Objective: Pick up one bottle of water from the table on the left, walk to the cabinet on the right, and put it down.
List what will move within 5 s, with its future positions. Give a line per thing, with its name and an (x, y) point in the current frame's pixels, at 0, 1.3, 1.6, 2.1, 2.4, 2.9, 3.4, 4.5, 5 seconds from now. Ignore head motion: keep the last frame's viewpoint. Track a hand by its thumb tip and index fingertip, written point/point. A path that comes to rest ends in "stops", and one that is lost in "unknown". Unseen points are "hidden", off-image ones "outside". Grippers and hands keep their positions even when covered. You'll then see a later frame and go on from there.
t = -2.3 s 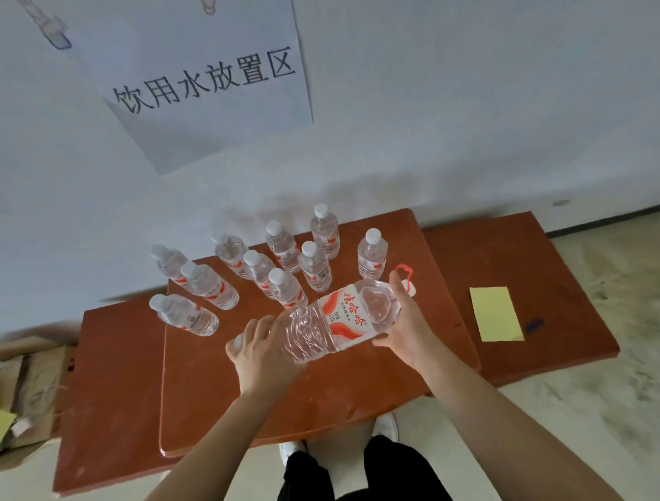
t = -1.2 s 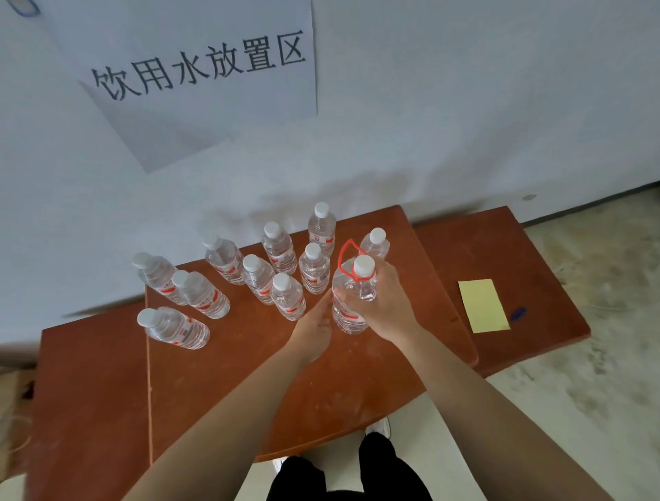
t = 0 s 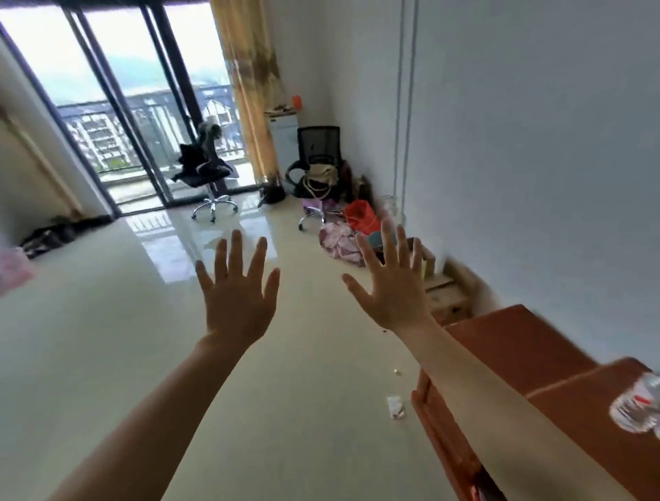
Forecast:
left hand: (272, 275)/(259, 245) outside outside outside outside outside outside outside outside
right hand: (346, 275)/(362, 234) outside outside outside outside outside outside outside outside

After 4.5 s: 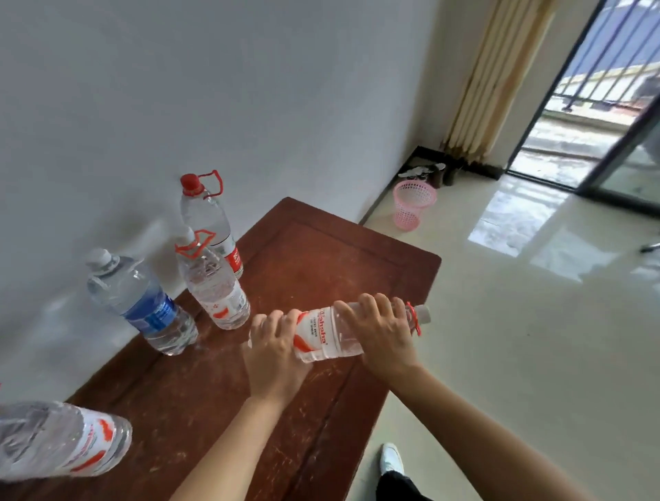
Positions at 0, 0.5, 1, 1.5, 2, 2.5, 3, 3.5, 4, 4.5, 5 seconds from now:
large white-capped water bottle with red label: (332, 333) (531, 396) hidden hidden hidden hidden hidden hidden hidden hidden hidden
left hand: (318, 354)/(295, 317) (512, 435)/(525, 377) unknown
right hand: (368, 353)/(347, 305) outside/(613, 416) unknown

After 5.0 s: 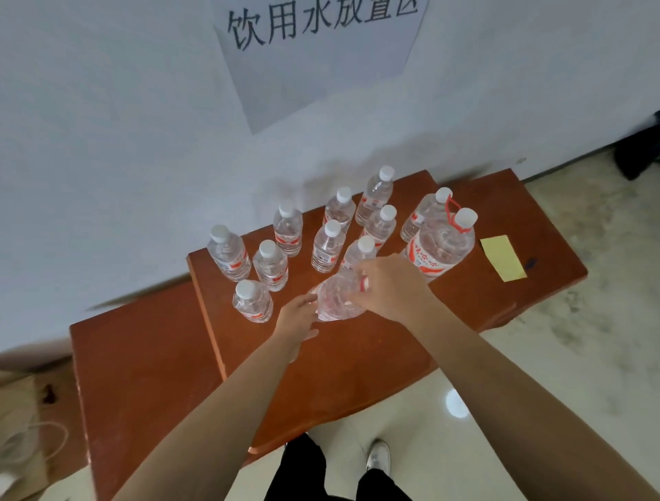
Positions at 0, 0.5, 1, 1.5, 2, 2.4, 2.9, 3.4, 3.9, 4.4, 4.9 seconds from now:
large white-capped water bottle with red label: (339, 295) (323, 295) (324, 284) stops
left hand: (313, 307)/(316, 298) (299, 302)/(304, 293) (271, 389)/(263, 373) unknown
right hand: (345, 287)/(355, 273) (322, 281)/(321, 249) (337, 315)/(316, 271) outside unknown

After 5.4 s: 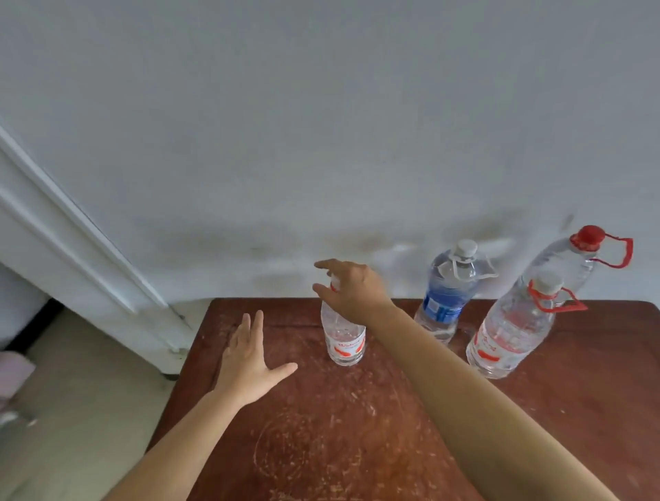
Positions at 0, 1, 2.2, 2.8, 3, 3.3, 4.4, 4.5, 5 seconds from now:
large white-capped water bottle with red label: (343, 326) (408, 398) (402, 454) outside outside hidden hidden hidden hidden
left hand: (298, 361)/(258, 309) (390, 401)/(409, 356) outside/(373, 446) outside outside unknown
right hand: (315, 283)/(317, 262) (437, 444)/(441, 377) (435, 483)/(417, 415) outside outside unknown

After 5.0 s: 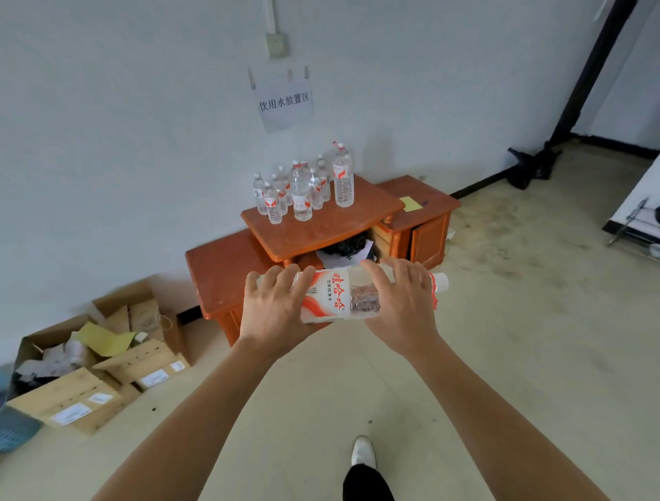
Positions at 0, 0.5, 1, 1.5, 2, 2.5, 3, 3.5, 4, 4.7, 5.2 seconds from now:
large white-capped water bottle with red label: (342, 293) (294, 177) (277, 177) (299, 194) (284, 193) (277, 179) (274, 174) (274, 174) hidden hidden hidden
left hand: (328, 320)/(306, 273) (280, 208)/(266, 181) (269, 200)/(264, 180) (292, 213)/(289, 201) (290, 210)/(283, 209) (271, 203)/(274, 197) (273, 160)/(275, 157) (357, 117)/(367, 106) outside unknown
right hand: (367, 316)/(369, 264) (306, 198)/(307, 161) (292, 191)/(296, 170) (303, 192)/(312, 184) (280, 181)/(279, 176) (278, 181)/(279, 176) (301, 156)/(310, 150) (383, 139)/(408, 125) unknown

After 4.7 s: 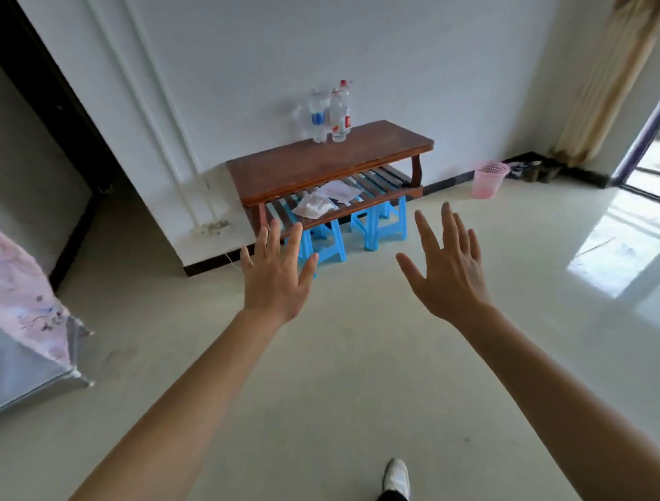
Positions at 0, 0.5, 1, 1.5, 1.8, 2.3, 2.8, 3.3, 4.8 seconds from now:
large white-capped water bottle with red label: (337, 117) (337, 117) (337, 117) (337, 117) (337, 117) (337, 117) (353, 118) (371, 140) (423, 148)
left hand: (315, 252)/(296, 224) (337, 143)/(324, 129) (336, 108)/(325, 99) (348, 100)/(339, 93) (342, 93)/(333, 87) (335, 111)/(325, 107) (352, 123)/(348, 118) (356, 136)/(357, 129) (405, 142)/(412, 133)
right hand: (404, 256)/(423, 215) (381, 139)/(391, 122) (369, 118)/(378, 95) (377, 101)/(385, 84) (367, 88)/(372, 73) (337, 88)/(339, 77) (358, 93)/(358, 92) (373, 124)/(380, 126) (416, 141)/(434, 133)

